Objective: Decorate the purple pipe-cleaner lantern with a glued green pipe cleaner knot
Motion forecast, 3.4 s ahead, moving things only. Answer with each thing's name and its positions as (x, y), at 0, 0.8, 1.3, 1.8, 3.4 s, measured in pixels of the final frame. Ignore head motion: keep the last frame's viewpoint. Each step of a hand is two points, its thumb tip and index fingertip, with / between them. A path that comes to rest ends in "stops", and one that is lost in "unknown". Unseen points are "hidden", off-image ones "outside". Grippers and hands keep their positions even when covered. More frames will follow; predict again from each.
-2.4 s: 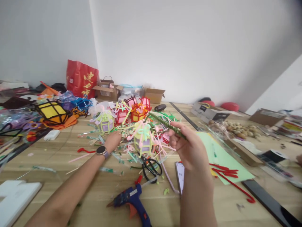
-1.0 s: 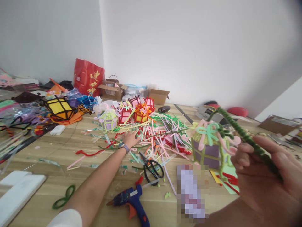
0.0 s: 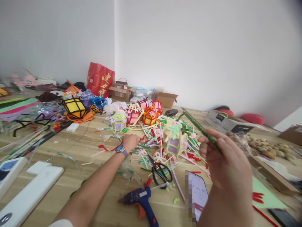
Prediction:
purple and green pipe-cleaner lantern with handle: (175, 140) (154, 124) (159, 127) (168, 131) (135, 124)
yellow and mint pipe cleaners: hidden hidden (139, 119) (135, 126) (99, 126)
left hand: (140, 138)/(138, 140) (138, 133)/(137, 129) (145, 133)/(144, 129) (132, 130)/(129, 136) (98, 137)/(98, 141)
right hand: (213, 137)/(206, 131) (179, 114)/(177, 110) (198, 124)/(195, 120) (196, 122)/(192, 118) (149, 120)/(145, 118)

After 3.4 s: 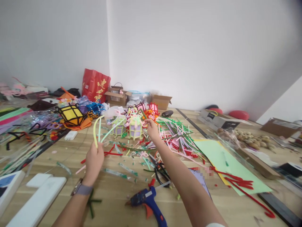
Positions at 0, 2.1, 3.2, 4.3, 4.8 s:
yellow and mint pipe cleaners: (101, 132) (117, 133) hidden hidden hidden
light green paper sheet: (226, 163) (226, 163) (230, 161) (188, 142) (185, 141)
stack of green and yellow paper: hidden hidden (235, 168) (196, 149) (196, 148)
left hand: (100, 143)/(101, 147) (118, 153)/(120, 158) (135, 172)/(131, 179) (134, 171)/(130, 179) (141, 178)/(135, 185)
right hand: (148, 123)/(144, 121) (124, 143)/(125, 134) (205, 157)/(209, 155) (176, 147)/(177, 144) (176, 147)/(178, 144)

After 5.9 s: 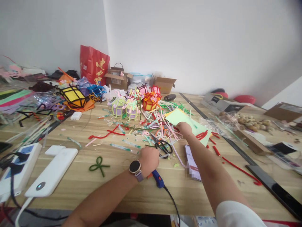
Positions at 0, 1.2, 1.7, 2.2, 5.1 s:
blue glue gun: (156, 175) (101, 136) (102, 140) stops
light green paper sheet: hidden (188, 122) (187, 95) (143, 125) (136, 137)
stack of green and yellow paper: hidden (196, 128) (190, 128) stops
left hand: (155, 157)/(155, 158) (117, 133)/(119, 135) (140, 139)/(142, 136) (117, 127)/(129, 127) (122, 131)/(120, 127)

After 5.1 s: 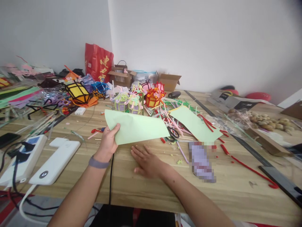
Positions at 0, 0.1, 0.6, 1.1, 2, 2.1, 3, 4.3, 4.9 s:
light green paper sheet: (136, 127) (135, 127) (136, 127) (138, 128) (138, 129) (138, 129) (139, 129) (156, 153) (151, 182)
left hand: (122, 123)/(121, 120) (122, 123)/(120, 120) (123, 124)/(122, 121) (124, 125)/(122, 121) (125, 125)/(123, 121) (125, 125)/(123, 121) (126, 126)/(124, 122) (133, 136)/(135, 132) (131, 160)/(134, 149)
right hand: (135, 163)/(133, 148) (145, 147)/(146, 140) (148, 139)/(145, 128) (147, 146)/(142, 146) (153, 149)/(148, 151) (152, 150)/(147, 151) (140, 172)/(138, 174) (170, 143)/(175, 128) (176, 186)/(175, 165)

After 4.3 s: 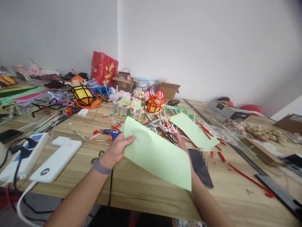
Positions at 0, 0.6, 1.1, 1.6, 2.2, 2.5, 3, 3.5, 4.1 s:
light green paper sheet: (158, 154) (153, 182) (149, 175) (154, 166) (156, 161) (156, 161) (156, 161) (153, 162) (152, 165)
left hand: (137, 137)/(138, 134) (134, 159)/(136, 151) (117, 168)/(120, 154) (129, 163)/(135, 159) unknown
right hand: (170, 147)/(175, 133) (176, 188)/(176, 166) (176, 204)/(161, 195) (172, 176)/(175, 189) (166, 160)/(171, 167) (166, 159)/(171, 167) (165, 157)/(172, 166) (167, 155)/(169, 165) (169, 148)/(166, 150)

